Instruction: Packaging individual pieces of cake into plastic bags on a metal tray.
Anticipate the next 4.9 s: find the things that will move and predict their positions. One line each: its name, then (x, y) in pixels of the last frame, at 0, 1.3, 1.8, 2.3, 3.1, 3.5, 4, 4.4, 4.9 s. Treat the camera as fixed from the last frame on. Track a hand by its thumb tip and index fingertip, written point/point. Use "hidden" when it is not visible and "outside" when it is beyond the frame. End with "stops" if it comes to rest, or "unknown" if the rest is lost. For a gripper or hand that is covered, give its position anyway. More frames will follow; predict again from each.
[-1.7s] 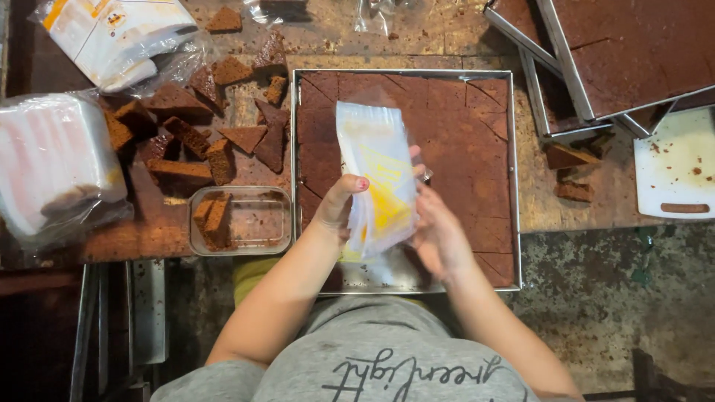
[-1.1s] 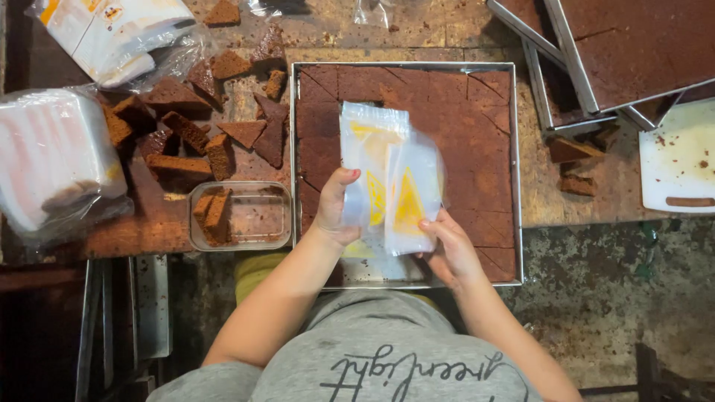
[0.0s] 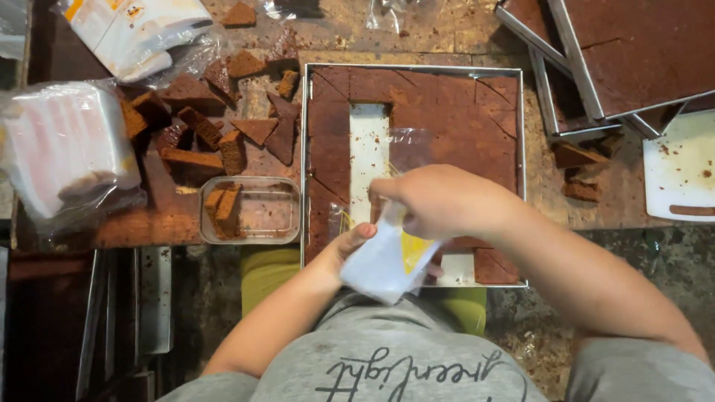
stack of plastic bags with yellow print: (391, 255) (409, 230) (428, 233) (546, 200) (419, 247) (307, 224) (281, 215) (263, 205) (268, 206)
clear plastic bag with yellow print: (341, 218) (341, 218) (341, 218) (341, 218) (341, 218) (341, 218) (341, 218) (341, 218) (365, 227)
left hand: (374, 230)/(432, 229) (358, 228)/(385, 204) (421, 261)/(423, 252) (391, 249)/(405, 229) (425, 289)/(414, 207) (343, 272)/(340, 202) (243, 225)/(235, 211) (289, 230)/(287, 224) (358, 225)/(360, 215)
right hand: (403, 224)/(372, 193) (438, 204)/(434, 186) (413, 246)/(424, 171) (642, 188)/(662, 184) (399, 228)/(413, 216) (385, 210)/(341, 218) (314, 214)/(315, 200) (387, 206)/(379, 196) (420, 227)/(413, 223)

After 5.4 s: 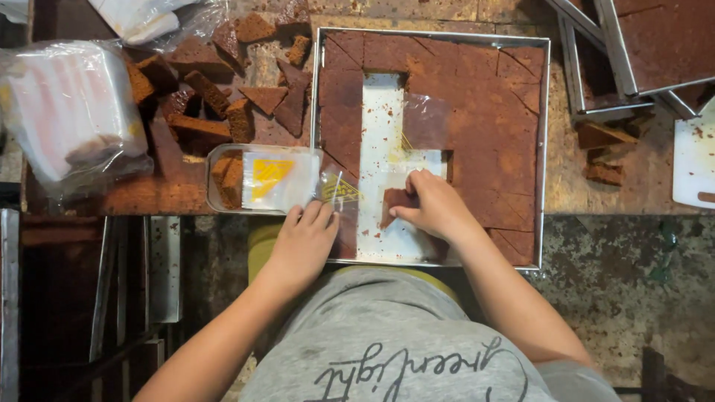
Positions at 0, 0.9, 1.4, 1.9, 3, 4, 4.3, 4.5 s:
triangular cake piece: (397, 204) (411, 192) (415, 178) (410, 185) hidden hidden hidden hidden
triangular cake piece: (433, 236) (433, 236) (433, 236) (433, 236) hidden (436, 232) (434, 184) (402, 200)
clear plastic bag with yellow print: (337, 190) (344, 208) (352, 211) (353, 172) hidden hidden hidden hidden
clear plastic bag with yellow print: hidden (413, 156) (413, 156) (413, 156) (380, 208) (344, 207) (367, 228) (381, 187)
left hand: (333, 234)/(338, 219) (349, 211)/(354, 202) (363, 209)/(368, 196) (365, 188)/(381, 167) (375, 211)/(374, 197) (354, 201)/(349, 189) (371, 217)/(376, 202) (369, 214)/(390, 176)
right hand: (398, 213)/(412, 191) (416, 202)/(420, 181) (430, 195)/(428, 174) (431, 209)/(425, 187) (380, 217)/(395, 230) (430, 241)/(439, 228) (448, 194)/(449, 171) (426, 220)/(415, 197)

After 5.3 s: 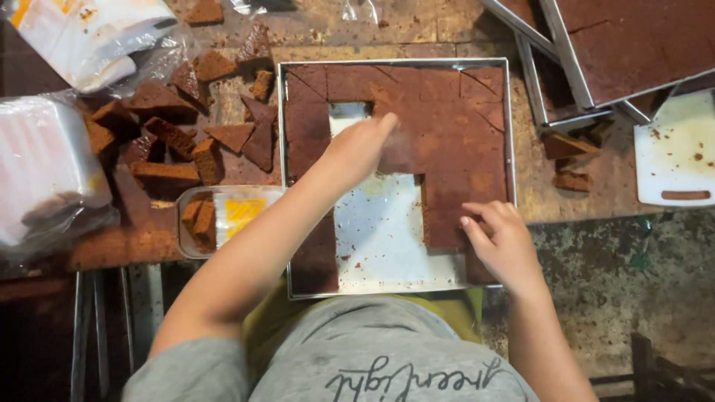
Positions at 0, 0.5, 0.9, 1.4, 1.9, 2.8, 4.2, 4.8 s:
triangular cake piece: hidden hidden (365, 206) (368, 223) (351, 238) (366, 254) hidden hidden
triangular cake piece: hidden hidden hidden hidden hidden (389, 129) (396, 115) (365, 196)
triangular cake piece: hidden hidden hidden hidden hidden (375, 133) (382, 125) (343, 216)
clear plastic bag with yellow print: (397, 145) (291, 230) (183, 213) (203, 208) (277, 188) (357, 249) hidden hidden
left hand: (384, 147)/(384, 137) (287, 226)/(291, 216) (232, 228)/(241, 207) (259, 220)/(264, 201) (323, 251)/(336, 200) (337, 240)/(344, 226) (278, 236)/(272, 235) (322, 234)/(332, 224)
right hand: (463, 221)/(462, 206) (405, 162)/(418, 138) (383, 219)/(387, 187) (375, 237)/(367, 214) (354, 253)/(354, 215) (370, 246)/(367, 241) (414, 118)/(415, 100) (377, 215)/(373, 189)

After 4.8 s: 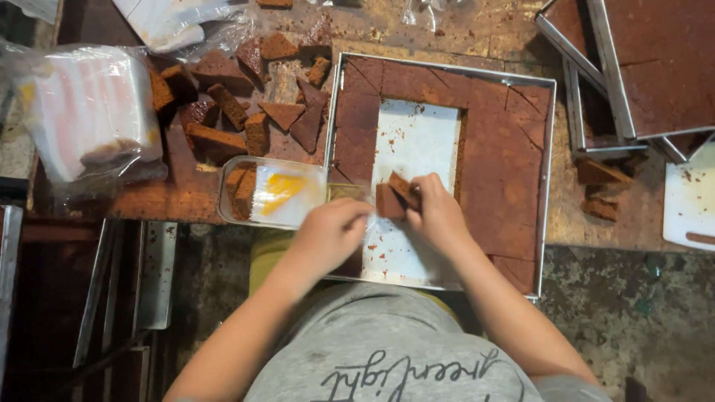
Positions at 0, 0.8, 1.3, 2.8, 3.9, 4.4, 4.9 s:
triangular cake piece: (388, 203) (388, 203) (386, 223) hidden hidden hidden hidden
triangular cake piece: hidden (351, 217) (351, 217) (348, 203) hidden hidden hidden
triangular cake piece: hidden (343, 192) (343, 192) hidden (354, 206) hidden hidden
left hand: (363, 217)/(374, 209) (385, 243)/(410, 213) (296, 210)/(301, 203) (340, 217)/(354, 175) (332, 211)/(347, 171) (113, 261)/(97, 236) (81, 219)/(134, 243)
right hand: (410, 211)/(411, 185) (415, 228)/(398, 197) (380, 231)/(382, 185) (375, 223)/(356, 192) (360, 221)/(342, 194) (413, 186)/(424, 147) (348, 244)/(360, 203)

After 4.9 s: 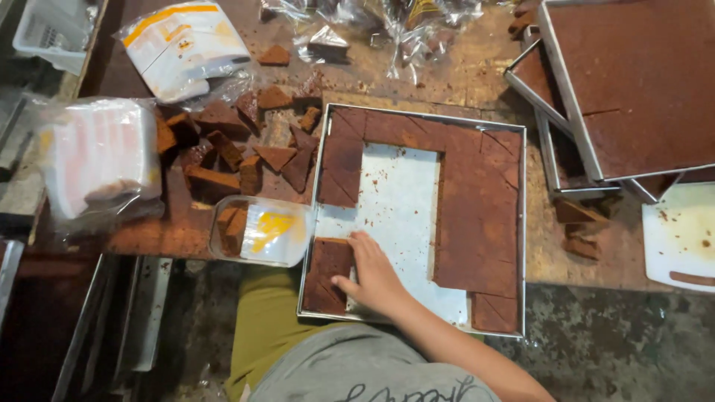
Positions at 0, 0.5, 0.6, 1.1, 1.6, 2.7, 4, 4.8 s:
triangular cake piece: (337, 255) (340, 254) (359, 241) (522, 189) (369, 257) hidden hidden hidden
triangular cake piece: (324, 266) (331, 265) (350, 251) (491, 179) (491, 179) (387, 259) hidden hidden
triangular cake piece: (334, 291) (334, 291) (334, 291) (334, 291) (334, 291) (334, 291) (357, 263) hidden
triangular cake piece: (316, 300) (316, 300) (316, 300) (316, 300) (316, 300) (316, 300) (316, 300) (368, 215)
clear plastic bag with yellow print: hidden hidden hidden (277, 237) (368, 253) hidden hidden hidden
clear plastic bag with yellow print: hidden hidden hidden hidden hidden hidden (290, 237) (362, 226)
left hand: (71, 259)/(121, 280) (253, 274)/(258, 283) (288, 259)/(272, 258) (292, 260)/(294, 252) (348, 271)/(365, 259) (332, 268)/(347, 254) (303, 248)/(294, 246) (325, 245)/(325, 235)
right hand: (334, 280)/(347, 240) (334, 273)/(337, 237) (353, 260)/(362, 229) (528, 186)/(553, 171) (386, 257)/(369, 251) (396, 250)/(375, 233) (343, 261)/(341, 238) (380, 216)/(364, 196)

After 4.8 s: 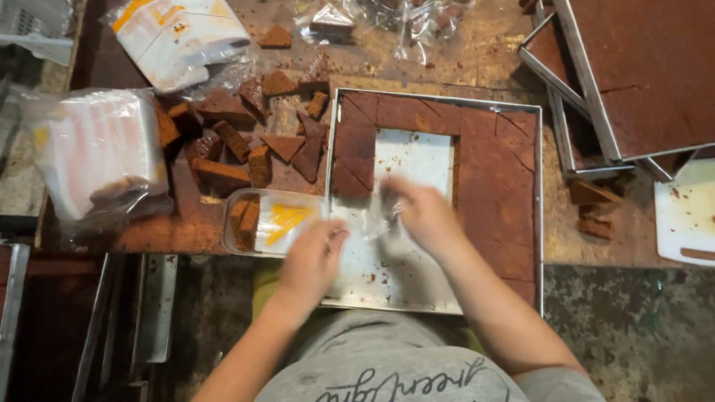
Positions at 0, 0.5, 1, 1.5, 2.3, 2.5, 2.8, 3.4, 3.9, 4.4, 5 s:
triangular cake piece: hidden hidden hidden (379, 207) (365, 51) hidden hidden hidden hidden hidden hidden
triangular cake piece: hidden hidden hidden (361, 223) (361, 223) (358, 223) (336, 217) hidden hidden hidden hidden
triangular cake piece: hidden hidden (364, 236) (372, 253) (372, 253) (372, 253) (371, 251) (370, 248) (356, 227) hidden hidden
triangular cake piece: (360, 170) (359, 173) (355, 252) (359, 266) (359, 266) (359, 266) (359, 266) (359, 266) (359, 266) (359, 266) (335, 215)
triangular cake piece: (346, 184) (346, 181) (350, 267) (358, 291) stops
left hand: (344, 235)/(343, 225) (309, 239)/(313, 246) (315, 232)/(317, 241) (317, 235)/(328, 213) (319, 243)/(318, 236) (304, 232)/(311, 224) (328, 233)/(338, 199) (324, 248)/(313, 245) (341, 240)/(350, 197) (313, 245)/(314, 237) (321, 229)/(324, 193)
right hand: (400, 204)/(383, 184) (328, 125)/(349, 93) (335, 192)/(341, 181) (375, 220)/(401, 190) (388, 192)/(397, 159) (360, 238)/(356, 194) (360, 237)/(340, 214) (380, 251)/(385, 227) (377, 255)/(358, 224) (384, 213)/(388, 185) (352, 237)/(341, 203)

